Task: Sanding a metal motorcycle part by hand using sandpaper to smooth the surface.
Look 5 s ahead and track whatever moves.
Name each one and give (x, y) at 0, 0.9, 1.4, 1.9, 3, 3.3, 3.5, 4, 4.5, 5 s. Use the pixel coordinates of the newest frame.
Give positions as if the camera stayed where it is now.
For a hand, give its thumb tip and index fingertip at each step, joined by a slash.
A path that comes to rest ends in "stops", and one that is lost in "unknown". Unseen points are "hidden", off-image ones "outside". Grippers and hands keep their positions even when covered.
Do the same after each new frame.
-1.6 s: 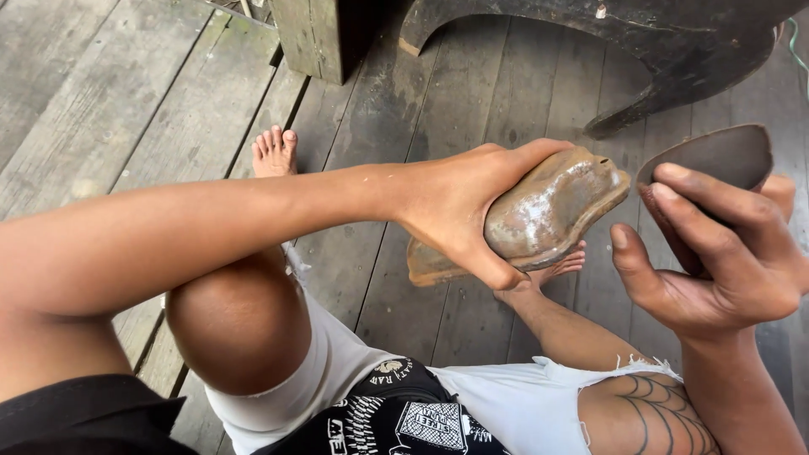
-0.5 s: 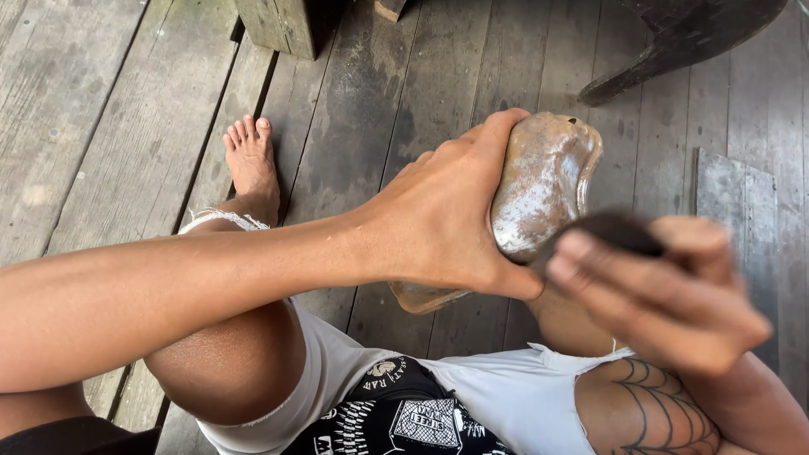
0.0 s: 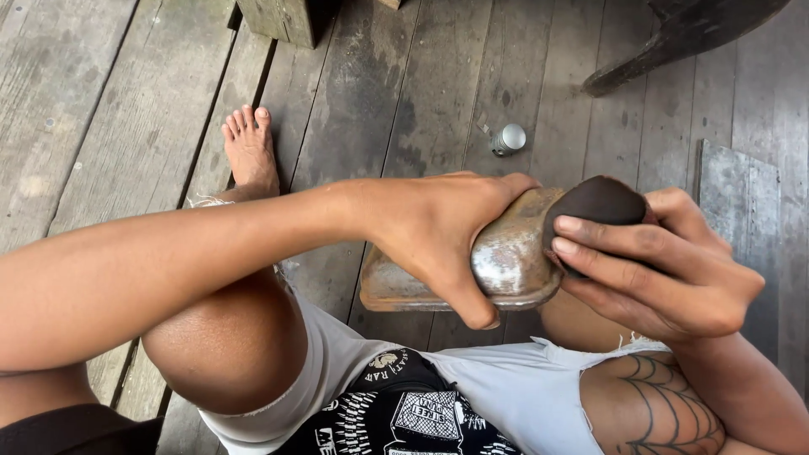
rusty metal motorcycle cover: (490, 253) (549, 211) (541, 242) (537, 271) (537, 271) (533, 268) (538, 275) (541, 269) (534, 269) (523, 288)
dark folded sandpaper: (594, 212) (690, 209) (667, 238) (656, 260) (624, 255) (627, 263) (625, 258) (688, 252) (641, 252) (583, 248)
left hand: (480, 323)/(525, 225) (522, 166)/(522, 154) (513, 199)/(512, 190) (506, 218)/(505, 216) (510, 220)/(505, 222) (501, 213)/(501, 209) (515, 218)/(507, 216) (513, 210)/(514, 198) (507, 215)/(516, 202) (506, 235)/(504, 230)
right hand: (558, 259)/(559, 247) (589, 329)/(619, 258) (567, 358)/(590, 285) (563, 407)/(583, 307) (544, 426)/(565, 299) (552, 429)/(570, 304) (546, 420)/(561, 300) (633, 429)/(628, 283) (595, 337)/(590, 304) (568, 329)/(543, 296)

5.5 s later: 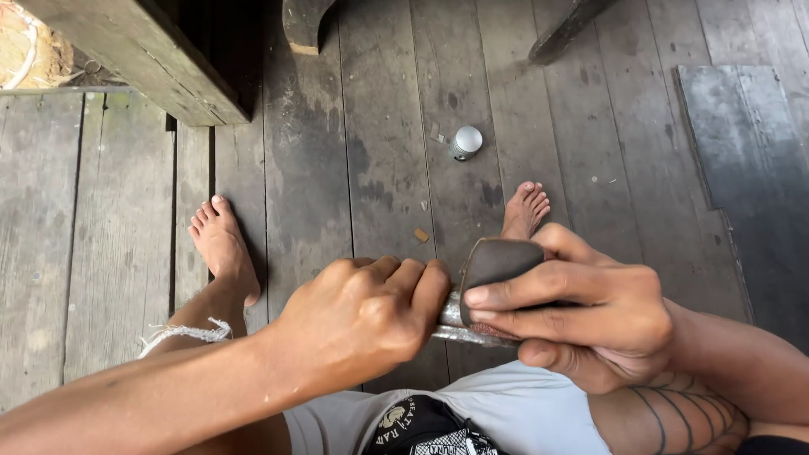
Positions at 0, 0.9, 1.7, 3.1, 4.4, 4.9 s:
dark folded sandpaper: (503, 268) (493, 262) (512, 251) (559, 227) (520, 270) (529, 263)
left hand: (421, 289)/(416, 280) (420, 288)/(415, 279) (401, 282)/(401, 259) (416, 286)/(414, 271) (416, 282)/(422, 255) (413, 288)/(420, 256)
right hand: (519, 357)/(485, 327) (514, 332)/(483, 319) (533, 328)/(500, 306) (585, 315)/(550, 287) (538, 334)/(509, 319) (546, 332)/(512, 316)

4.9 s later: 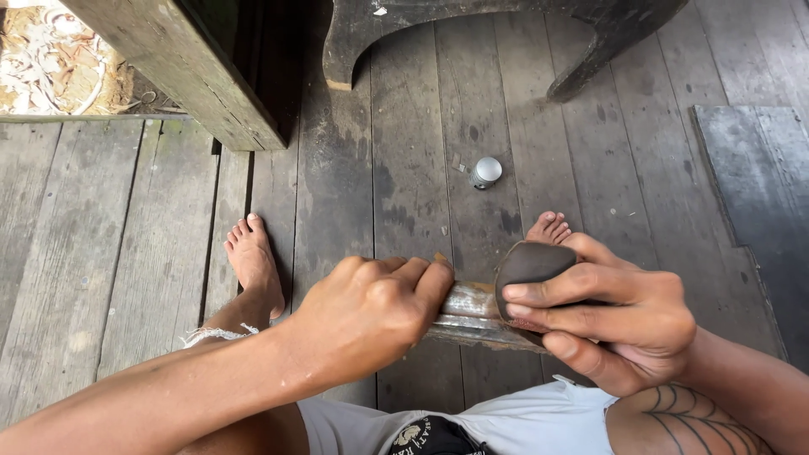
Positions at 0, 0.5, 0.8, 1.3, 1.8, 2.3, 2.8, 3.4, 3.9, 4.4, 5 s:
rusty metal motorcycle cover: (463, 310) (462, 311) (466, 311) (469, 314) (471, 310) (471, 314) (471, 332) (481, 326) (491, 318) (487, 336) (480, 338)
dark folded sandpaper: (533, 272) (537, 271) (541, 267) (532, 269) (531, 261) (532, 263) (530, 281) (536, 267) (561, 259) (559, 277) (551, 262)
left hand: (425, 296)/(432, 265) (426, 297)/(433, 269) (432, 295)/(428, 281) (431, 295)/(434, 271) (433, 294)/(436, 269) (434, 301)/(435, 268) (435, 321)/(431, 305) (450, 315)/(442, 305) (458, 299)/(449, 294) (447, 324)/(443, 312) (440, 333)/(435, 319)
right hand: (550, 337)/(518, 322) (552, 342)/(521, 324) (553, 341)/(521, 322) (546, 341)/(512, 325) (548, 333)/(514, 318) (547, 340)/(512, 317) (549, 357)/(515, 336) (555, 354)/(521, 330) (573, 352)/(537, 320) (562, 387)/(533, 335) outside/(519, 303)

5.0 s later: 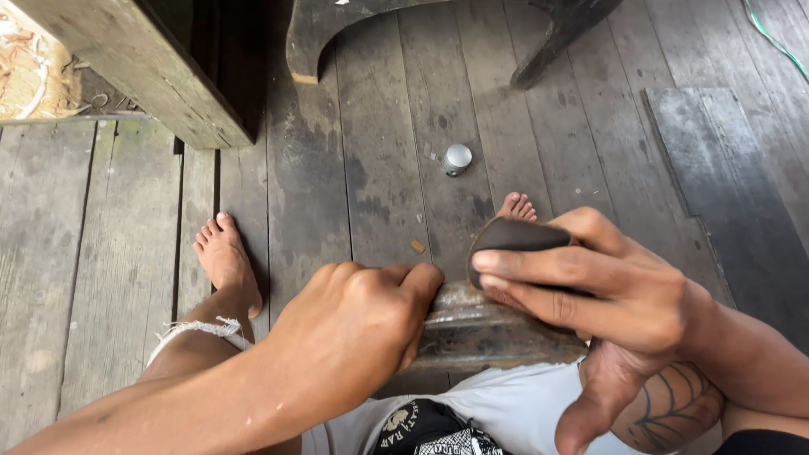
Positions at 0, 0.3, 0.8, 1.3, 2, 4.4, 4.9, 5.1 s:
rusty metal motorcycle cover: (453, 322) (456, 326) (459, 330) (455, 325) (459, 339) (434, 283) (437, 288) (442, 297)
dark folded sandpaper: (516, 243) (517, 256) (520, 265) (521, 264) (498, 267) (533, 256) (530, 290) (529, 287)
left hand: (414, 321)/(407, 306) (425, 318)/(416, 306) (422, 322)/(414, 310) (415, 310)/(407, 300) (418, 315)/(408, 310) (407, 246)/(406, 225) (410, 248)/(408, 230) (416, 253)/(414, 239)
right hand: (547, 447)/(487, 284) (551, 448)/(490, 298) (572, 453)/(495, 319) (543, 442)/(501, 320) (544, 443)/(481, 314) (528, 318)/(507, 307) (531, 360)/(502, 345) (533, 369)/(498, 334)

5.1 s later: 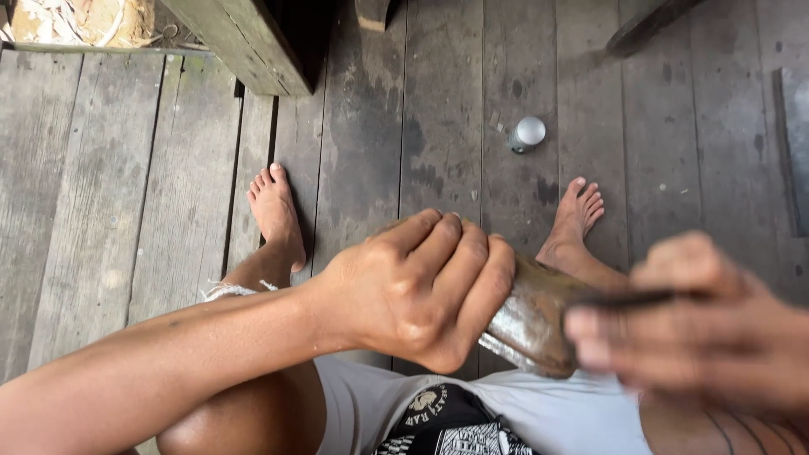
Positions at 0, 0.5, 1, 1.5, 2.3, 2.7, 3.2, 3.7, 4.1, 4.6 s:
rusty metal motorcycle cover: (518, 303) (498, 357) (487, 350) (487, 346) (483, 344) (488, 343) (489, 335) (487, 330) (493, 345) (503, 328)
dark folded sandpaper: (617, 303) (568, 362) (576, 377) (551, 384) (552, 380) (561, 381) (564, 392) (560, 381) (548, 340) (573, 366)
left hand: (494, 250)/(496, 235) (492, 317)/(508, 300) (493, 314)/(510, 301) (494, 309)/(509, 296) (489, 309)/(499, 298) (488, 306)/(499, 295) (486, 295)/(499, 282) (478, 296)/(493, 281) (492, 291)/(504, 277) (488, 279)/(483, 269)
right hand: (606, 394)/(571, 349) (590, 442)/(553, 420) (596, 435)/(569, 435) (564, 439)/(560, 397) (574, 424)/(565, 402) (585, 434)/(573, 409) (593, 442)/(579, 418) (577, 428)/(565, 405) (558, 377)/(551, 362) (613, 402)/(575, 385)

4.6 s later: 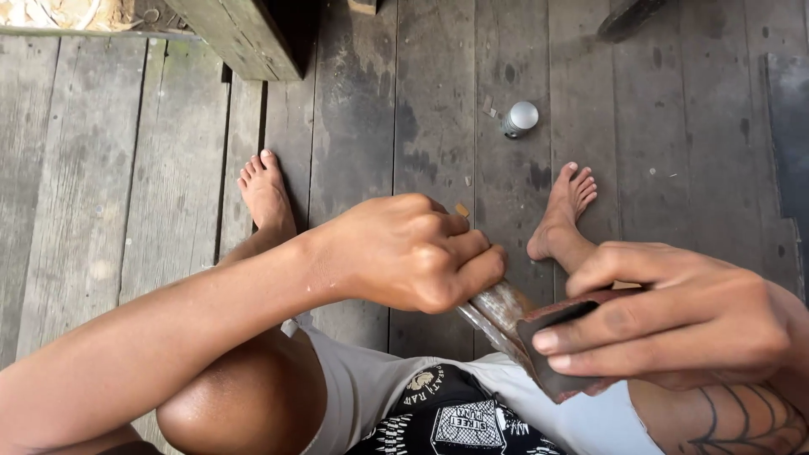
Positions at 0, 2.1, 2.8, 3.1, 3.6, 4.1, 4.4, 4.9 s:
rusty metal motorcycle cover: (493, 310) (492, 332) (498, 253) (492, 265) (491, 278) (470, 322) (471, 332) (484, 315)
dark folded sandpaper: (562, 344) (720, 142) (639, 224) (652, 248) (711, 222) (693, 227) (689, 250) (619, 338)
left hand: (477, 262)/(472, 252) (493, 265)/(493, 257) (478, 195)/(480, 185) (477, 210)/(477, 195) (473, 215)/(480, 205) (461, 264)/(469, 241) (448, 297)/(470, 264) (461, 265)/(469, 246)
right hand: (602, 377)/(565, 362) (724, 261)/(708, 228) (620, 294)/(613, 270) (642, 323)/(622, 296) (703, 316)/(682, 281) (686, 320)/(671, 286) (696, 343)/(665, 305) (616, 410)/(601, 379)

